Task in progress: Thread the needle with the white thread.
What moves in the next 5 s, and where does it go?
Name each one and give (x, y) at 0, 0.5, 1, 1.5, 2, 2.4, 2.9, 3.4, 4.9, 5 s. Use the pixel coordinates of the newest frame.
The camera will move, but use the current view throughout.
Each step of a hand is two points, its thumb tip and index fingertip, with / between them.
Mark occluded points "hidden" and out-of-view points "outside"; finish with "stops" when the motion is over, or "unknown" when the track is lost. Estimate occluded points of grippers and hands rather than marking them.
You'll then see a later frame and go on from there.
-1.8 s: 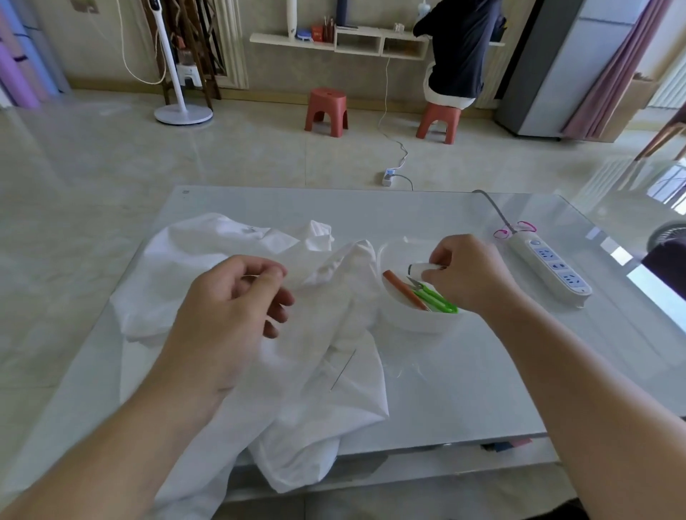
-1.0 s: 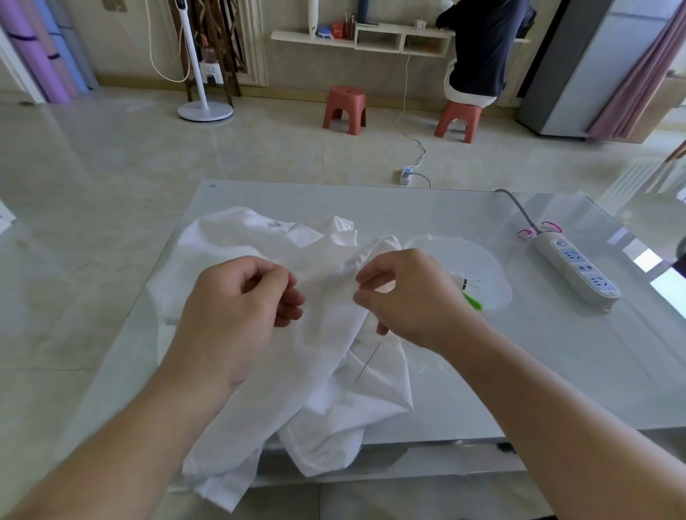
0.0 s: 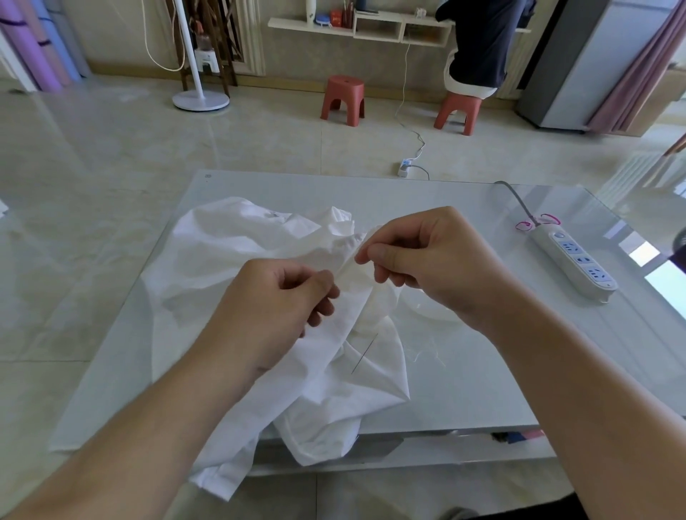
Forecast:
sewing needle: (363, 355) (363, 355) (363, 355) (363, 355) (363, 355) (363, 355) (363, 355) (363, 355) (310, 241) (302, 237)
length of white thread: (345, 264) (362, 275) (358, 278) (358, 275) (358, 274) (357, 273) (348, 266) (357, 282) (337, 222) (320, 222)
left hand: (324, 272)/(335, 292) (339, 254)/(348, 255) (319, 240)/(325, 242) (315, 237)/(322, 238) (317, 241)/(321, 241) (340, 254)/(343, 257) (343, 264)/(350, 262) (346, 273)/(347, 283) (316, 249)/(322, 245) (308, 246)/(315, 244)
right hand: (372, 255)/(363, 263) (379, 294)/(374, 306) (394, 310)/(389, 320) (411, 317)/(411, 330) (424, 318)/(418, 333) (404, 315)/(408, 289) (356, 276)/(348, 269) (364, 285)/(368, 294) (348, 228)/(350, 238) (333, 227)/(333, 238)

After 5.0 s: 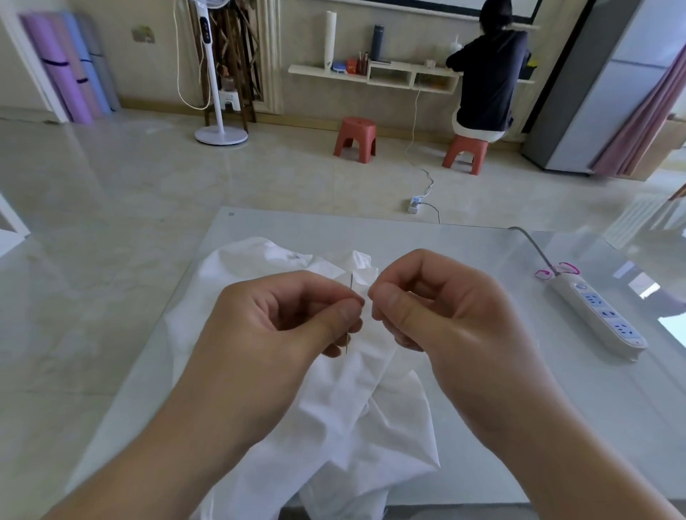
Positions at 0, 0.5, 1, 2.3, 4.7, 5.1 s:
sewing needle: (349, 307) (331, 301) (336, 310) (339, 296) stops
length of white thread: (366, 289) (343, 288) (347, 296) stops
left hand: (352, 312)/(360, 312) (343, 310)/(346, 304) (349, 320)/(352, 309) (344, 321)/(336, 307) (348, 326)/(342, 319) (345, 326)/(342, 319)
right hand: (377, 295)/(380, 308) (359, 290)/(354, 304) (364, 299)/(359, 315) (351, 300)/(354, 323) (343, 302)/(355, 312) (356, 302)/(355, 317)

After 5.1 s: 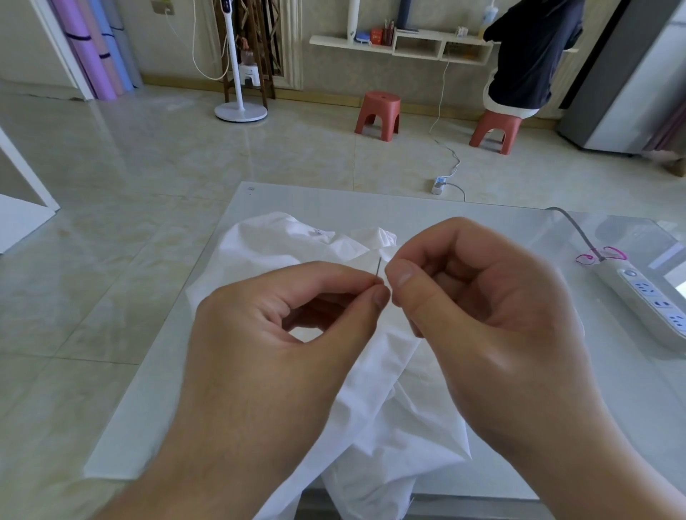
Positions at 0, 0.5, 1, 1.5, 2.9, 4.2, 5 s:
sewing needle: (378, 270) (381, 278) (380, 288) (359, 324) (369, 338) (359, 386) (356, 390)
length of white thread: (385, 265) (381, 267) (378, 270) (358, 281) (354, 283) (328, 316) (341, 319)
left hand: (381, 302)/(377, 295) (388, 302)/(385, 296) (371, 293)/(382, 270) (349, 261)/(351, 268) (337, 260)/(333, 319) (290, 277)/(278, 277) (316, 289)/(331, 304)
right hand: (395, 275)/(396, 292) (385, 274)/(388, 283) (386, 280)/(388, 291) (368, 300)/(371, 311) (378, 307)/(383, 321) (362, 343)/(366, 355) (360, 352)/(362, 361)

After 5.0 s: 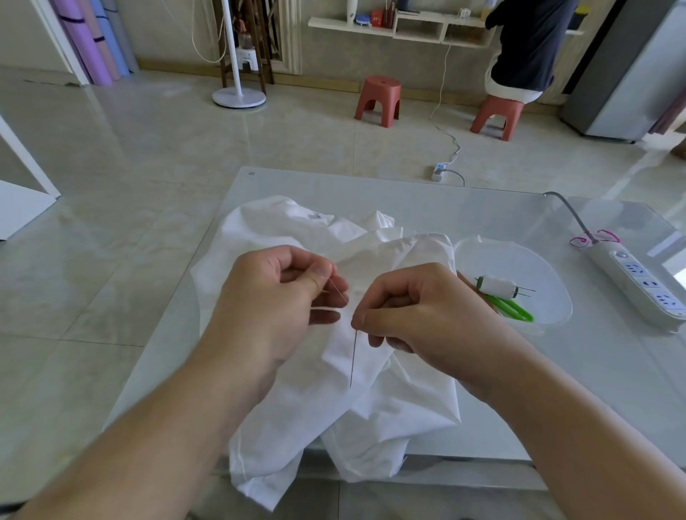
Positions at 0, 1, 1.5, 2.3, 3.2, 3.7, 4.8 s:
sewing needle: (354, 356) (358, 356) (346, 364) (350, 357) (341, 344) (337, 343) (310, 317)
length of white thread: (340, 292) (360, 316) (358, 321) (367, 310) (370, 302) (377, 296) (372, 278)
left hand: (316, 265)/(330, 278) (356, 297)/(356, 351) (353, 334)/(370, 320) (356, 345)/(375, 308) (339, 319)/(353, 337) (343, 330)/(350, 341) (314, 319)/(324, 333)
right hand: (358, 322)/(359, 329) (367, 325)/(369, 336) (365, 319)/(368, 330) (375, 298)/(373, 304) (389, 283)/(391, 285) (401, 269)/(405, 272) (435, 246)/(435, 245)

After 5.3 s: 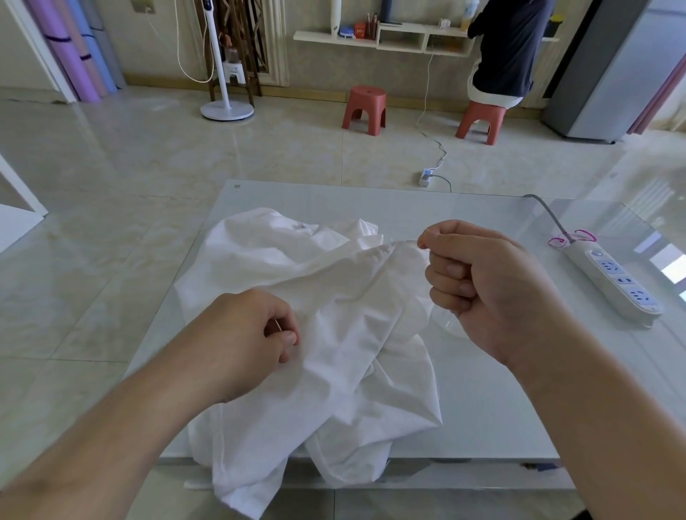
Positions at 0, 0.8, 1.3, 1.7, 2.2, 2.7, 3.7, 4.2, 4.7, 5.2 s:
sewing needle: (279, 326) hidden hidden hidden (294, 362) stops
length of white thread: (354, 281) (391, 276) (389, 276) (382, 273) (374, 274) (369, 276) (389, 269) (374, 284) (375, 289) (375, 290)
left hand: (285, 331)/(293, 345) (394, 288)/(399, 294) (380, 287)/(392, 316) (351, 291)/(357, 324) (318, 299)/(319, 328) (295, 313)/(291, 342) (396, 288)/(381, 250) (368, 293)/(372, 307) (350, 316)/(353, 331) (345, 323)/(349, 340)
right hand: (426, 249)/(423, 244) (394, 268)/(389, 268) (397, 269)/(391, 269) (406, 255)/(411, 260) (428, 248)/(431, 250) (439, 245)/(442, 247) (404, 264)/(402, 265) (382, 279)/(376, 276) (398, 263)/(396, 264) (406, 262)/(404, 261)

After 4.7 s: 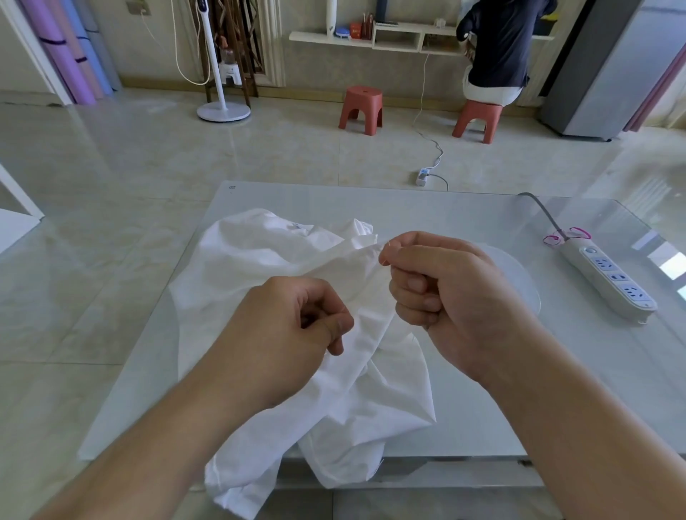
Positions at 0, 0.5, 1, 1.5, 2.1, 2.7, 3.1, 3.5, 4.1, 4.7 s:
length of white thread: (367, 288) (367, 290) (363, 295) (358, 302) (364, 279) (363, 288) (359, 290) (359, 272) (267, 266) (372, 304)
left hand: (342, 315)/(345, 331) (338, 323)/(341, 340) (328, 333)/(326, 353) (325, 343)/(321, 362) (366, 284)/(367, 274) (356, 296)/(362, 305) (353, 302)/(357, 307) (323, 292)/(328, 300) (281, 250)/(284, 256) (366, 316)/(373, 314)
right hand: (389, 263)/(387, 263) (398, 261)/(394, 260) (402, 256)/(398, 257) (398, 262)/(394, 263) (369, 280)/(370, 285) (364, 284)/(365, 292) (365, 281)/(359, 288) (401, 266)/(390, 258) (417, 275)/(414, 262) (374, 289)/(366, 281)

